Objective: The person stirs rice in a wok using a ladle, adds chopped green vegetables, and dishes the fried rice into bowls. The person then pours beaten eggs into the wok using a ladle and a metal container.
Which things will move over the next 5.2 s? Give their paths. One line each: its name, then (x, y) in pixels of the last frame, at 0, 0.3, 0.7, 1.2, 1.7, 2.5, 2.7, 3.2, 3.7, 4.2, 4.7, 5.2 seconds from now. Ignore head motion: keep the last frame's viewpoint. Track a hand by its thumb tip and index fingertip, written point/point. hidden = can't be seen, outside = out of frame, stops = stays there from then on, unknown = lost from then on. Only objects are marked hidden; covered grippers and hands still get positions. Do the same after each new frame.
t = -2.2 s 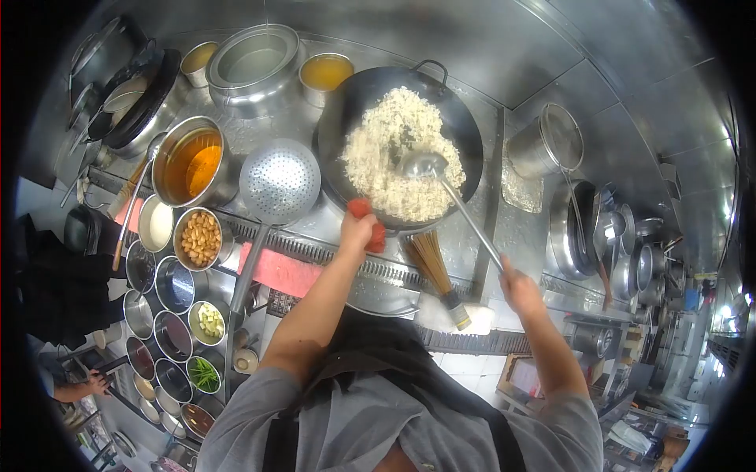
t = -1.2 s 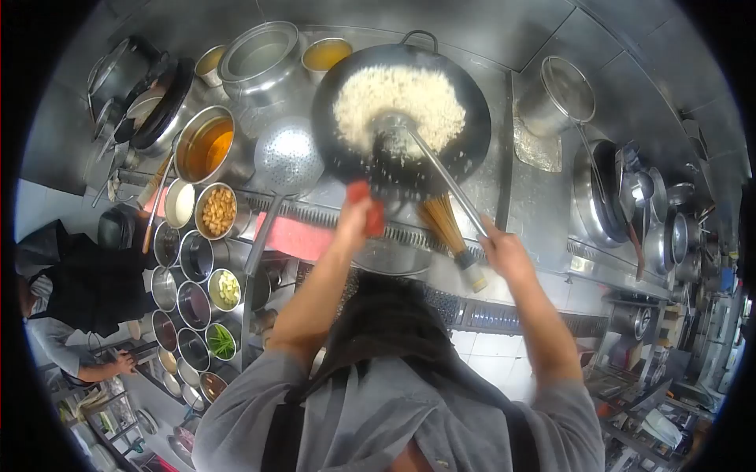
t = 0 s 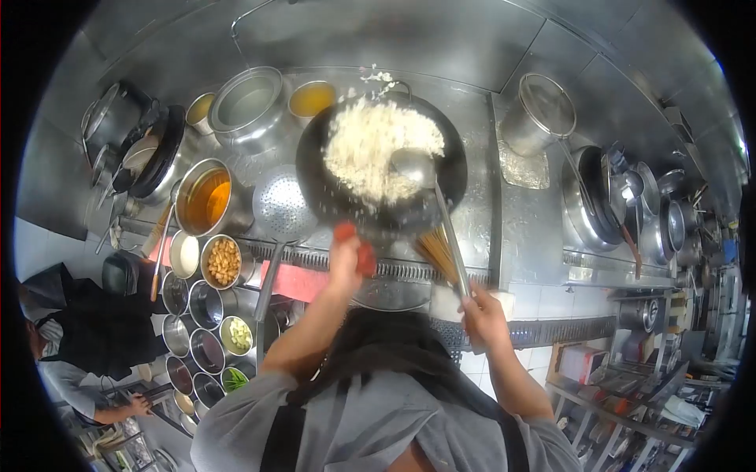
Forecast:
black wok: (382, 165) (387, 148) stops
long steel ladle with wooden handle: (442, 212) (446, 196) (384, 108) (324, 113) (398, 119) (391, 191) (389, 304) hidden hidden hidden hidden hidden
red cloth pot holder: (357, 249) (365, 222) (321, 276) (304, 276) (300, 285) stops
left hand: (361, 240)/(358, 225) (367, 213)/(366, 202) (327, 271)/(311, 263) (312, 274)/(290, 265) (310, 334)/(292, 333) (361, 397)/(360, 398) (346, 425)/(336, 421) outside outside outside outside outside
right hand: (463, 300)/(465, 285) (525, 263)/(524, 244) (446, 57)/(458, 66) (364, 93)/(376, 99) (440, 60)/(450, 71) (404, 59)/(411, 74) (352, 199)/(370, 194) (307, 391)/(298, 381) (319, 381)/(309, 370) (334, 366)/(324, 354) (343, 356)/(331, 344) (347, 348)/(334, 336)

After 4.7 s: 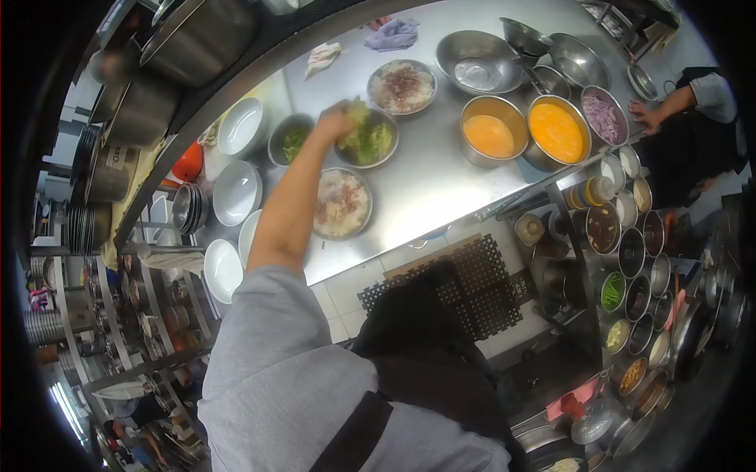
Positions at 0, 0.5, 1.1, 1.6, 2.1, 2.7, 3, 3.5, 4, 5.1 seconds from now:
small steel vegetable bowl: (367, 138) (369, 141) (362, 111) (597, 434) outside (559, 290) (427, 154) stops
yellow seasoning bottle: (588, 194) (588, 194) (588, 194) (588, 194) (588, 194) (588, 194) (588, 194) (611, 180) (618, 441) (618, 412)
left hand: (356, 121)/(352, 103) (353, 122)/(349, 104) (348, 109)/(337, 94) (607, 423)/(615, 417) outside (538, 284)/(539, 264) (460, 190)/(452, 188) (612, 193)/(610, 164) (610, 442)/(622, 436) (594, 411)/(617, 389)
right hand: (535, 412)/(545, 414) (533, 416)/(544, 417) outside outside outside outside (571, 439)/(578, 437) (512, 471)/(515, 471) outside outside

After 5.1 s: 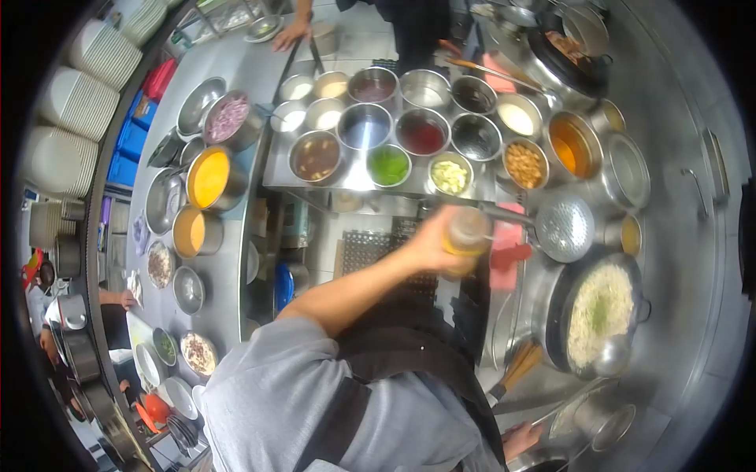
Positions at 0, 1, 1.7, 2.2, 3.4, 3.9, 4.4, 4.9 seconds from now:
long steel ladle with wooden handle: (573, 398) (590, 193) (646, 351) (623, 354) (589, 391) (592, 371) (594, 373) (608, 377)
red cloth pot holder: (510, 256) (510, 256) (517, 253) (527, 270) (565, 322) (569, 303) (563, 306) (568, 301)
yellow seasoning bottle: (464, 240) (267, 161) (286, 176) (286, 176) hidden hidden hidden hidden
left hand: (472, 259)/(469, 210) (277, 173)/(249, 168) (520, 267)/(521, 240) (539, 277)/(540, 265) (574, 325)/(575, 324) (575, 309)/(575, 310) (570, 312)/(570, 314) (575, 307)/(577, 305)
right hand: (526, 417)/(536, 412) (572, 236)/(577, 227) (609, 368)/(623, 363) (586, 367)/(601, 361) (531, 441)/(545, 432) (528, 419)/(543, 414) (532, 406)/(546, 402) (548, 395)/(560, 395)

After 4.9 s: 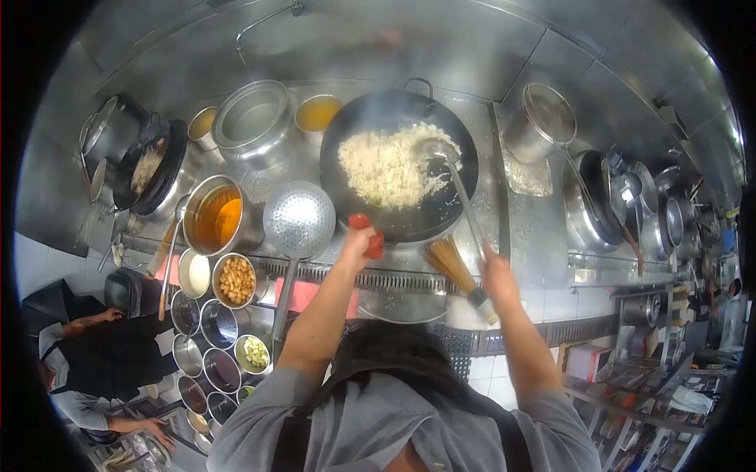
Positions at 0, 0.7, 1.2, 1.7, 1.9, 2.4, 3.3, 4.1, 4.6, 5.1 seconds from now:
black wok: (398, 165) (399, 164) (393, 182) (394, 186) (393, 193) (400, 166) (397, 179) (391, 213) (397, 181) (400, 169)
long steel ladle with wooden handle: (462, 195) (429, 179) (461, 253) (454, 259) (447, 231) (451, 179) (446, 245) (454, 259) (460, 199) (430, 248)
red cloth pot holder: (369, 236) (369, 236) (374, 260) (366, 257) (367, 292) (367, 235) (374, 253) (363, 299) (367, 256) (370, 241)
left hand: (374, 228)/(374, 222) (376, 229)/(375, 224) (377, 245)/(375, 243) (371, 241)/(369, 242) (375, 284)/(374, 272) (374, 228)/(374, 220) (379, 242)/(381, 239) (369, 282)/(364, 273) (373, 246)/(375, 239) (376, 228)/(377, 226)
right hand: (480, 259)/(484, 238) (461, 237)/(462, 215) (523, 315)/(521, 294) (506, 326)/(505, 302) (485, 305)/(487, 281) (459, 234)/(463, 219) (499, 306)/(499, 283) (507, 333)/(510, 305) (489, 289)/(495, 263) (476, 319)/(476, 314)

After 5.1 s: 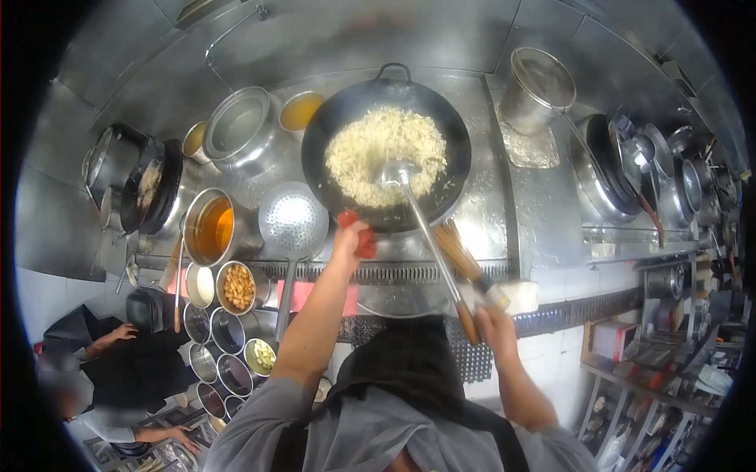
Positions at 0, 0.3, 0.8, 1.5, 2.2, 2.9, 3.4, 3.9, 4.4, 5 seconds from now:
black wok: (386, 156) (396, 155) (404, 154) (410, 154) (384, 159) (360, 206) (361, 192) (376, 203) (512, 324) (528, 461)
long steel ladle with wooden handle: (425, 230) (425, 230) (425, 230) (425, 230) (452, 197) (435, 247) (460, 224) (416, 299) (497, 432) outside
red cloth pot holder: (359, 235) (358, 232) (362, 235) (375, 242) (368, 234) (344, 290) (342, 276) (336, 287) (401, 366) (489, 431)
left hand: (364, 221)/(365, 219) (365, 231)/(368, 227) (368, 230)/(368, 222) (379, 235)/(379, 219) (373, 223)/(377, 220) (349, 280)/(350, 270) (352, 268)/(349, 258) (347, 285)/(341, 269) (410, 366)/(415, 348) (491, 435)/(502, 430)
right hand: (476, 310)/(478, 305) (458, 315)/(461, 309) (460, 302)/(463, 299) (464, 309)/(465, 308) (496, 281)/(498, 254) (527, 329)/(517, 301) (506, 329)/(509, 298) (446, 366)/(441, 341) outside/(484, 460) outside

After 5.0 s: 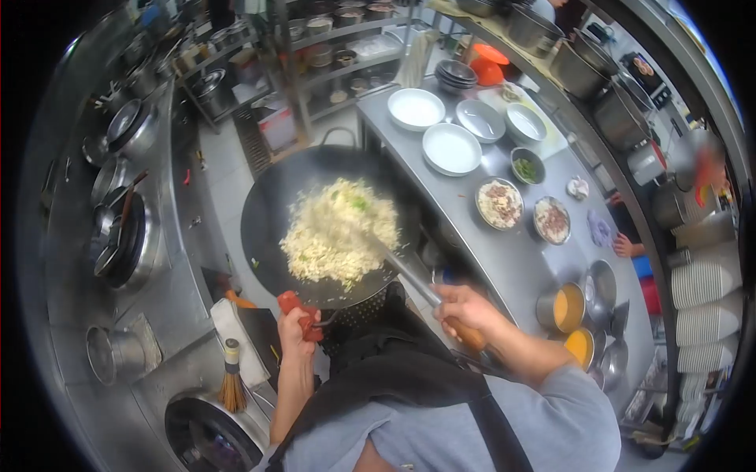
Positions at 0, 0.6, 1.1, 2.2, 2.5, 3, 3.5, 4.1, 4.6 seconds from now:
black wok: (331, 227) (415, 116) (378, 118) (291, 170) (278, 174) (265, 152) (320, 179) (429, 104) (368, 124)
long steel ladle with wooden handle: (396, 260) (505, 145) (510, 149) (361, 149) (371, 140) (336, 144) (390, 231) (537, 126) (547, 148)
red cloth pot holder: (301, 315) (377, 180) (334, 187) (284, 224) (270, 237) (270, 250) (292, 253) (388, 157) (324, 192)
left hand: (304, 310)/(299, 298) (382, 177)/(378, 166) (338, 183)/(337, 171) (283, 213)/(280, 211) (271, 228)/(269, 224) (273, 246)/(257, 230) (297, 248)/(294, 236) (395, 153)/(392, 142) (329, 186)/(326, 175)
right hand: (437, 311)/(426, 285) (542, 180)/(532, 170) (520, 185)/(524, 164) (395, 222)/(392, 192) (414, 226)/(411, 193) (379, 202)/(373, 172) (420, 246)/(410, 238) (557, 152)/(553, 147) (546, 183)/(553, 169)

